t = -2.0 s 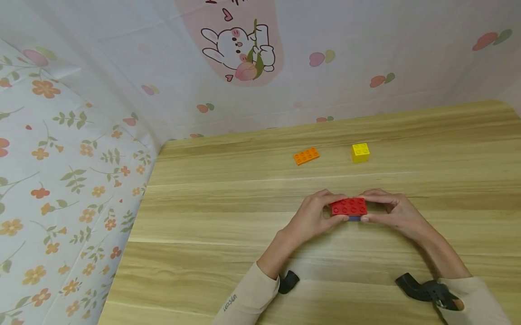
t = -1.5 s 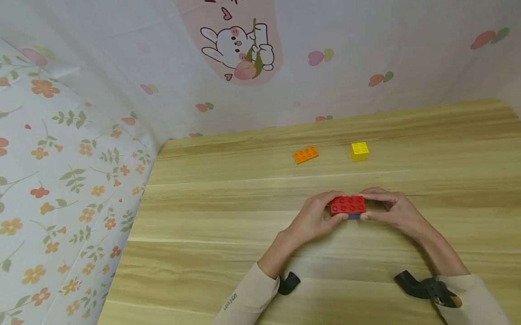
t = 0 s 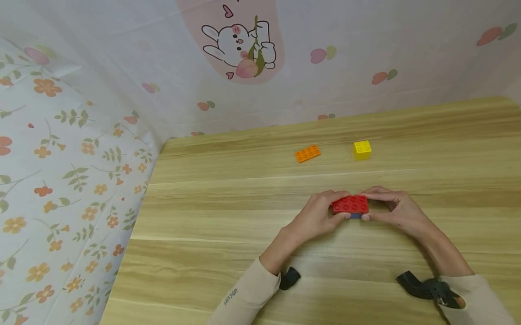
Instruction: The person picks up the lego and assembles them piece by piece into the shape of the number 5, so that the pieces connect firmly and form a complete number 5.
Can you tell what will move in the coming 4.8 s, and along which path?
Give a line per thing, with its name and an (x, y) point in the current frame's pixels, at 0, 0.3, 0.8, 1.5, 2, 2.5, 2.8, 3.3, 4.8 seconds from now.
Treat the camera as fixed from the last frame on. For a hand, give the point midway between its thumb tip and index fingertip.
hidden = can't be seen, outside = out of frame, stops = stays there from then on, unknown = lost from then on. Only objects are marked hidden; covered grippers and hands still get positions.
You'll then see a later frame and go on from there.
left hand: (355, 208) (355, 208) (355, 208) (355, 208) (354, 208) (353, 207) (353, 207) (353, 208) (341, 207)

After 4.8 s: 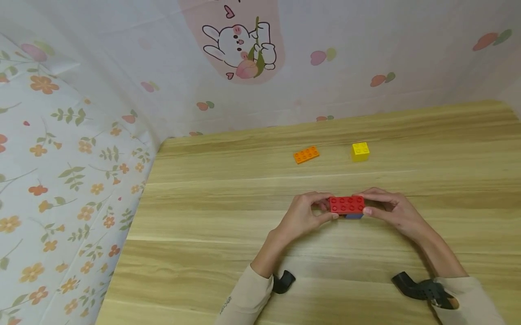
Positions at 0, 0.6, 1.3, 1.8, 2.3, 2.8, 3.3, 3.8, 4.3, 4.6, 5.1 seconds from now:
left hand: (340, 208) (340, 208) (340, 208) (340, 208) (340, 208) (332, 207) (322, 186) (341, 163) (351, 156) (358, 154) (361, 151)

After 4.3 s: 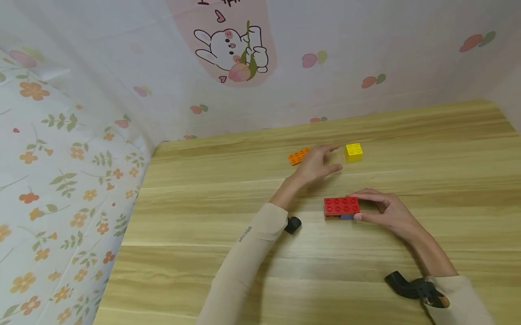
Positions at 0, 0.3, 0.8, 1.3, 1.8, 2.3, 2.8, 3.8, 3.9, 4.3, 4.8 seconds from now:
yellow square lego brick: (353, 153) (353, 153) (353, 153) (356, 152) (356, 153) (356, 154) (355, 156) (332, 155) (331, 155) (329, 157) (327, 172)
left hand: (344, 157) (351, 154) (354, 152) (355, 153) (354, 154) (353, 155) (353, 156) (332, 157) (330, 158) (328, 161) (325, 176)

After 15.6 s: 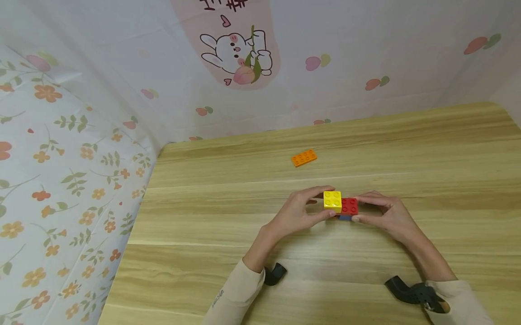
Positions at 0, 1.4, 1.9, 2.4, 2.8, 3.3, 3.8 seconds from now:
left hand: (338, 204) (340, 205) (340, 205) (340, 205) (337, 205) (302, 173) (332, 205)

